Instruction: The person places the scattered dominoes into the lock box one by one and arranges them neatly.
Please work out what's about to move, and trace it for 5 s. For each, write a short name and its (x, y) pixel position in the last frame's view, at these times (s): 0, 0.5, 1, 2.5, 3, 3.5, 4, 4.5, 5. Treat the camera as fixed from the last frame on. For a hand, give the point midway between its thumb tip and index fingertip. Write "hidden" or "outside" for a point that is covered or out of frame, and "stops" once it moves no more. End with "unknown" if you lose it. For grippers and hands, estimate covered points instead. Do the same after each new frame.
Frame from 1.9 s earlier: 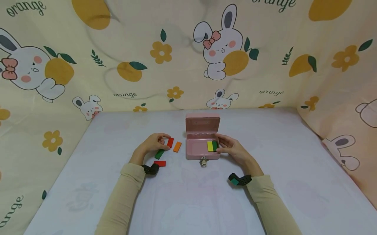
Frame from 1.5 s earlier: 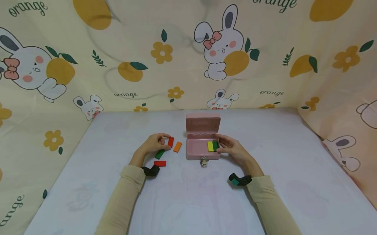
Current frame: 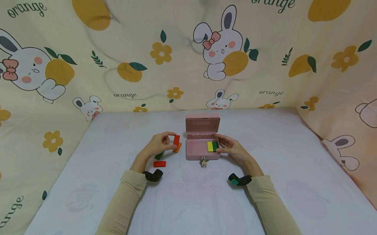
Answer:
red domino: (176, 140) (178, 141) (181, 142) (194, 144) (199, 144) (203, 146) stops
left hand: (180, 141) (182, 142) (185, 143) (198, 145) (203, 145) (207, 146) stops

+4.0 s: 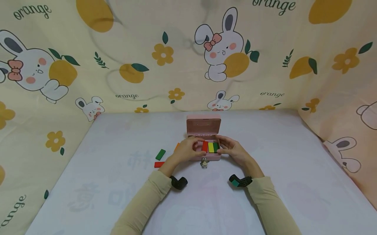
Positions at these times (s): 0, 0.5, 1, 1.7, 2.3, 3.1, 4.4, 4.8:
left hand: (209, 147) (210, 147) (210, 147) (209, 147) (209, 147) (210, 145) (198, 140) (194, 140)

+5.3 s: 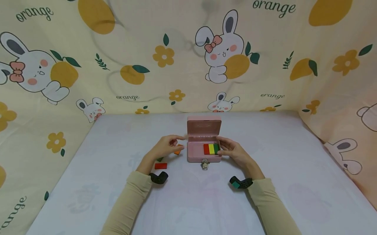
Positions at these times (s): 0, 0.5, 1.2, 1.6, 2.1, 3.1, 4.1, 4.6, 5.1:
orange domino: (178, 151) (178, 151) (178, 149) (178, 149) (178, 150) (180, 148) (184, 145) (186, 145) (190, 144)
left hand: (188, 144) (183, 146) (182, 149) (182, 150) (181, 150) (183, 148) (187, 146) (189, 146) (193, 146)

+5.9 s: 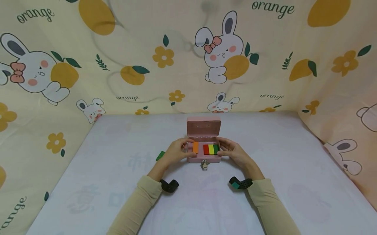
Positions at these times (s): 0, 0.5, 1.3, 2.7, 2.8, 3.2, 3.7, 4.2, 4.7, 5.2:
left hand: (199, 149) (201, 148) (205, 148) (205, 149) (205, 149) (204, 149) (205, 151) (205, 150) (206, 149) (206, 146)

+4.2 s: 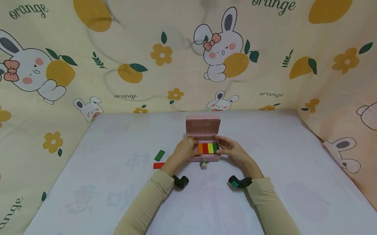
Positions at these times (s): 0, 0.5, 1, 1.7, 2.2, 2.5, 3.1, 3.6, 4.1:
left hand: (204, 149) (205, 148) (206, 145) (198, 147) (192, 151) (188, 153) (176, 156) (168, 155) (164, 155)

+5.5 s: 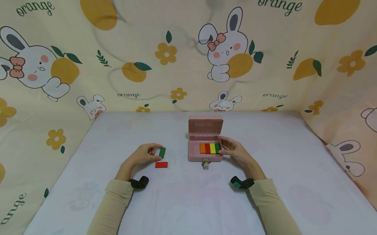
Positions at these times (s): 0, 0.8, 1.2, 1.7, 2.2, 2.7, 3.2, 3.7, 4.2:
green domino: (162, 153) (170, 148) (174, 146) (180, 146) (186, 145) (192, 146) (195, 146) stops
left hand: (166, 154) (174, 149) (178, 147) (184, 147) (190, 146) (196, 146) (199, 147) stops

